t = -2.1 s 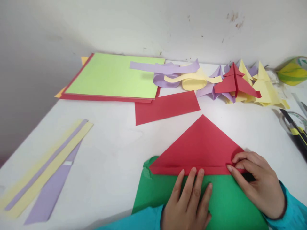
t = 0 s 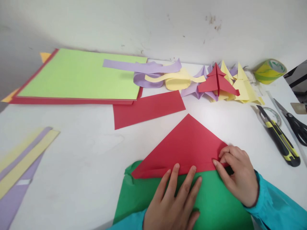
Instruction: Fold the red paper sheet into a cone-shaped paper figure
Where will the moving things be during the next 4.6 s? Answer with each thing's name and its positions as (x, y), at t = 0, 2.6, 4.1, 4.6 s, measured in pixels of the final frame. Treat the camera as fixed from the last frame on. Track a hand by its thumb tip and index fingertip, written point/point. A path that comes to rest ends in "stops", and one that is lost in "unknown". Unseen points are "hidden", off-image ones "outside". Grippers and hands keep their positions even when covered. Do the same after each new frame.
left hand: (202, 210)/(201, 179) (204, 225)/(201, 181) (211, 223)/(202, 179) outside/(193, 181)
right hand: (216, 161)/(222, 166) (229, 160)/(244, 164) (205, 186)/(196, 171) (205, 186)/(197, 170)

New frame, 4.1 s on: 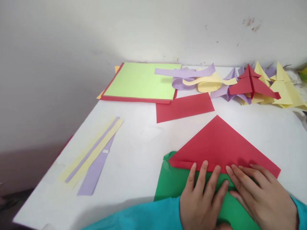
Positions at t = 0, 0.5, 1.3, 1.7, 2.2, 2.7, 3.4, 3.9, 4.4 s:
red triangular folded paper: (219, 148) (219, 148) (219, 148) (219, 148) (220, 148) (219, 148) (228, 146) stops
left hand: (240, 227)/(230, 180) outside/(221, 180) (233, 217)/(211, 174) (224, 208)/(208, 173) (194, 190)/(197, 170) (192, 189)/(196, 171) (199, 180)/(202, 164) (199, 181)/(204, 163) (206, 179)/(211, 166)
right hand: (235, 187)/(223, 171) (234, 187)/(225, 170) (234, 186)/(224, 171) (234, 187)/(225, 172) (234, 187)/(225, 173) (233, 186)/(224, 172) (241, 186)/(232, 170) (240, 184)/(231, 170) (238, 181)/(231, 166)

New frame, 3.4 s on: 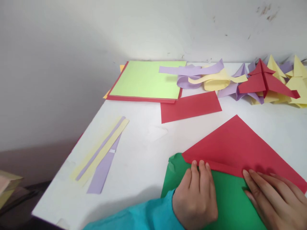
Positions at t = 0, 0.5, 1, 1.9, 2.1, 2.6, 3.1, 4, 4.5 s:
left hand: (207, 184)/(210, 167) (206, 185)/(211, 166) (214, 184)/(219, 170) (226, 193)/(224, 168) (230, 200)/(225, 170) (232, 209)/(231, 173) (236, 210)/(225, 170) (228, 205)/(213, 168) (214, 185)/(200, 165)
right hand: (252, 193)/(242, 175) (250, 191)/(241, 175) (249, 188)/(241, 171) (235, 195)/(234, 168) (233, 201)/(234, 168) (243, 201)/(235, 170) (241, 198)/(236, 170) (234, 196)/(235, 168) (233, 195)/(235, 168)

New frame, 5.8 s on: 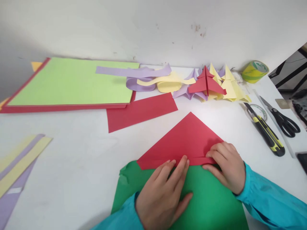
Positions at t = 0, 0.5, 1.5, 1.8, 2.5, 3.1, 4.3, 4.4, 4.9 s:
right hand: (204, 165)/(206, 157) (202, 159)/(207, 157) (214, 156)/(228, 155) (217, 157)/(233, 154) (222, 158)/(236, 156) (232, 161)/(240, 156) (195, 158)/(206, 158) (196, 159)/(207, 159) (199, 159)/(208, 160)

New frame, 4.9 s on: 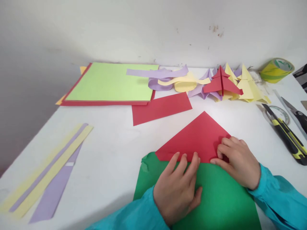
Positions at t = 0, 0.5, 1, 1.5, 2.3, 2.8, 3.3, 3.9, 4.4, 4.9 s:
left hand: (202, 185)/(199, 162) (190, 179)/(179, 161) (183, 174)/(166, 159) (185, 165)/(178, 162) (193, 161)/(195, 156) (202, 181)/(205, 169) (199, 166)/(200, 163) (202, 169)/(203, 166) (201, 168)/(202, 165) (196, 169)/(200, 166)
right hand: (211, 157)/(221, 159) (211, 157)/(221, 160) (210, 159)/(222, 160) (210, 159)/(218, 157) (209, 155)/(212, 155) (206, 162)/(206, 159) (207, 164)/(202, 160) (205, 165)/(208, 168) (206, 167)/(204, 164) (209, 165)/(214, 170)

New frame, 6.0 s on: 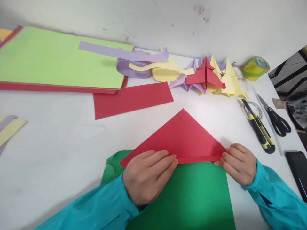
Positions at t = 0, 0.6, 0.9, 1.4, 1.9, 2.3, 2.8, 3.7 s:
red triangular folded paper: (181, 140) (181, 140) (182, 141) (184, 139) (182, 141) (192, 140) (198, 134) (183, 139)
left hand: (173, 165)/(179, 163) (172, 166)/(177, 163) (176, 170)/(180, 165) (182, 171)/(186, 164) (184, 186)/(192, 173) (169, 177)/(182, 167) (154, 154)/(159, 159) (178, 169)/(185, 160)
right hand: (215, 160)/(222, 165) (218, 157)/(231, 164) (219, 165)/(228, 153) (193, 169)/(187, 163) (195, 176)/(190, 171) (198, 164)/(197, 164) (204, 151)/(205, 157) (192, 167)/(187, 164)

